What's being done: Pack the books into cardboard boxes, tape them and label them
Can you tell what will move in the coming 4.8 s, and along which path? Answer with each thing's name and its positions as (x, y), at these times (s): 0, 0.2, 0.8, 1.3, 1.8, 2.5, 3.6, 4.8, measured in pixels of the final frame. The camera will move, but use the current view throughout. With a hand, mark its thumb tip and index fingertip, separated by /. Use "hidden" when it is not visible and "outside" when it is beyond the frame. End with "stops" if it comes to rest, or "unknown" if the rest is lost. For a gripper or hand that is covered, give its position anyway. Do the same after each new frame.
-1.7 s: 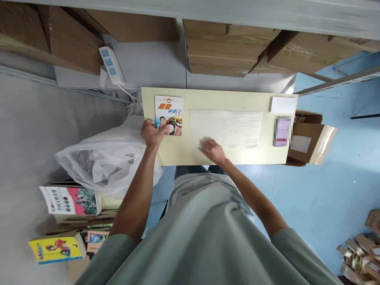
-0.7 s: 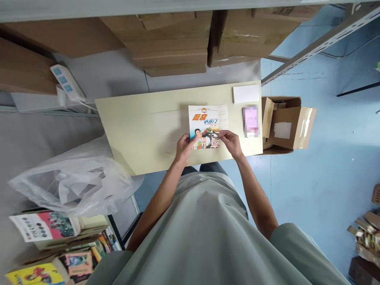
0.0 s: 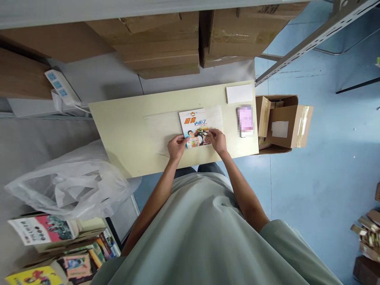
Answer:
small paperback book with orange title: (195, 128) (194, 128) (194, 128) (191, 128) (191, 128) (192, 125) (174, 131) (168, 132)
translucent wrapping sheet: (172, 131) (172, 131) (179, 131) (191, 128) (194, 127) (188, 126) (165, 135) (165, 133)
left hand: (189, 137)/(186, 137) (189, 137)/(185, 137) (188, 136)/(184, 137) (188, 137)/(183, 134) (196, 140)/(185, 132) (207, 140)/(192, 132) (180, 151)/(179, 149) (162, 138)/(154, 136)
right hand: (207, 131)/(206, 133) (215, 131)/(214, 130) (217, 130)/(220, 131) (195, 131)/(196, 125) (201, 120)/(199, 115) (203, 120)/(197, 111) (178, 127)/(176, 115) (180, 137)/(184, 127)

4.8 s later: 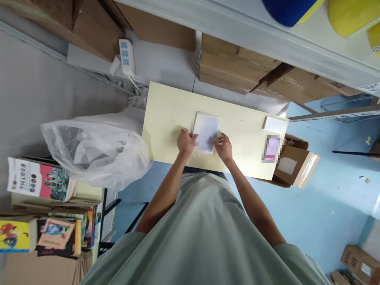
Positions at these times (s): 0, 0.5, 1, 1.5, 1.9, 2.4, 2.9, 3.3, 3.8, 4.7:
small paperback book with orange title: (205, 132) (191, 127) (166, 111) stops
translucent wrapping sheet: (205, 132) (191, 127) (166, 111) stops
narrow brown cardboard box: hidden hidden hidden (39, 276) (39, 276) (39, 276) (43, 273) (51, 272) outside outside
left hand: (196, 135)/(189, 131) (179, 130)/(179, 128) (151, 119)/(154, 115) (114, 167)/(118, 159) (81, 264)/(90, 251) outside (86, 267)/(59, 269) (88, 275)/(69, 270) outside outside
right hand: (213, 140)/(218, 133) (198, 134)/(202, 127) (178, 121)/(179, 112) (151, 156)/(150, 148) (126, 235)/(127, 228) outside/(109, 275) outside outside outside outside

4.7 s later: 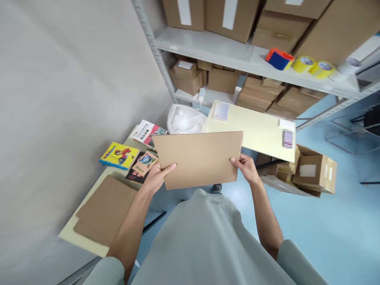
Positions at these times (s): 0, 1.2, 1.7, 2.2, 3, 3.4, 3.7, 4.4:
narrow brown cardboard box: (199, 158) (258, 111) (253, 114) (257, 114) (257, 115) (254, 113) stops
left hand: (176, 165)/(176, 161) (247, 106)/(240, 106) unknown
right hand: (231, 159)/(228, 158) (274, 118)/(282, 119) (268, 117)/(269, 121) (276, 112)/(278, 118) (269, 120)/(272, 118) (260, 125)/(259, 121) (267, 120)/(266, 119) (269, 115)/(264, 115)

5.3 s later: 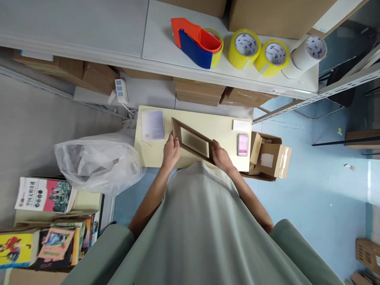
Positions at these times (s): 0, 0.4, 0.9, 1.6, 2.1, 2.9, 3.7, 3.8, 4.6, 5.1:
narrow brown cardboard box: (194, 142) (204, 139) stops
left hand: (178, 136)/(178, 131) (182, 136)/(184, 135) (182, 134)/(186, 131) (184, 137)/(186, 132) (185, 137)/(182, 129) (188, 151)/(192, 130) (196, 140)/(187, 130) (197, 141)/(187, 130) (216, 146)/(225, 132) (215, 147)/(222, 126)
right hand: (212, 148)/(211, 140) (226, 136)/(223, 132) (228, 140)/(224, 135) (226, 140)/(223, 136) (229, 141)/(229, 134) (217, 150)/(221, 130) (224, 138)/(225, 130) (225, 139)/(225, 130) (225, 139)/(225, 132) (222, 140)/(221, 131)

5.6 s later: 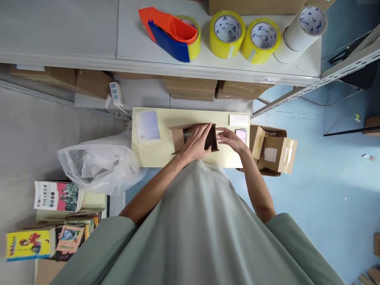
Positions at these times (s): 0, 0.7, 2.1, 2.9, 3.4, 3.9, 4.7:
left hand: (209, 146)/(213, 122) (175, 139)/(169, 134) (172, 135)/(168, 122) (180, 154)/(176, 124) (179, 145)/(178, 134) (179, 143)/(182, 142) (178, 142)/(184, 143)
right hand: (216, 137)/(215, 130) (210, 139)/(214, 133) (213, 129)/(217, 127) (206, 152)/(211, 121) (210, 143)/(208, 133) (211, 142)/(208, 140) (210, 142)/(207, 144)

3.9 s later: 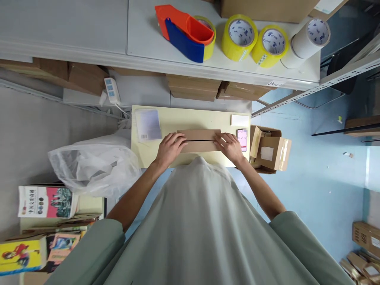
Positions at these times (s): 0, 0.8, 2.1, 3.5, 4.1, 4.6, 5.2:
narrow brown cardboard box: (199, 141) (199, 141) (195, 141) (95, 152) (110, 153) (130, 153) (132, 151)
orange and blue tape dispenser: (186, 34) (186, 34) (186, 34) (160, 130) (164, 139) (169, 142) (166, 154)
left hand: (187, 142)/(188, 141) (185, 142)/(190, 143) (186, 133)/(191, 135) (93, 144)/(89, 131) (114, 155)/(113, 141) (135, 158)/(133, 146) (127, 154)/(144, 150)
right hand: (217, 142)/(213, 139) (216, 141)/(213, 143) (214, 126)/(212, 123) (153, 146)/(166, 129) (159, 154)/(172, 142) (166, 157)/(174, 142) (163, 169)/(173, 154)

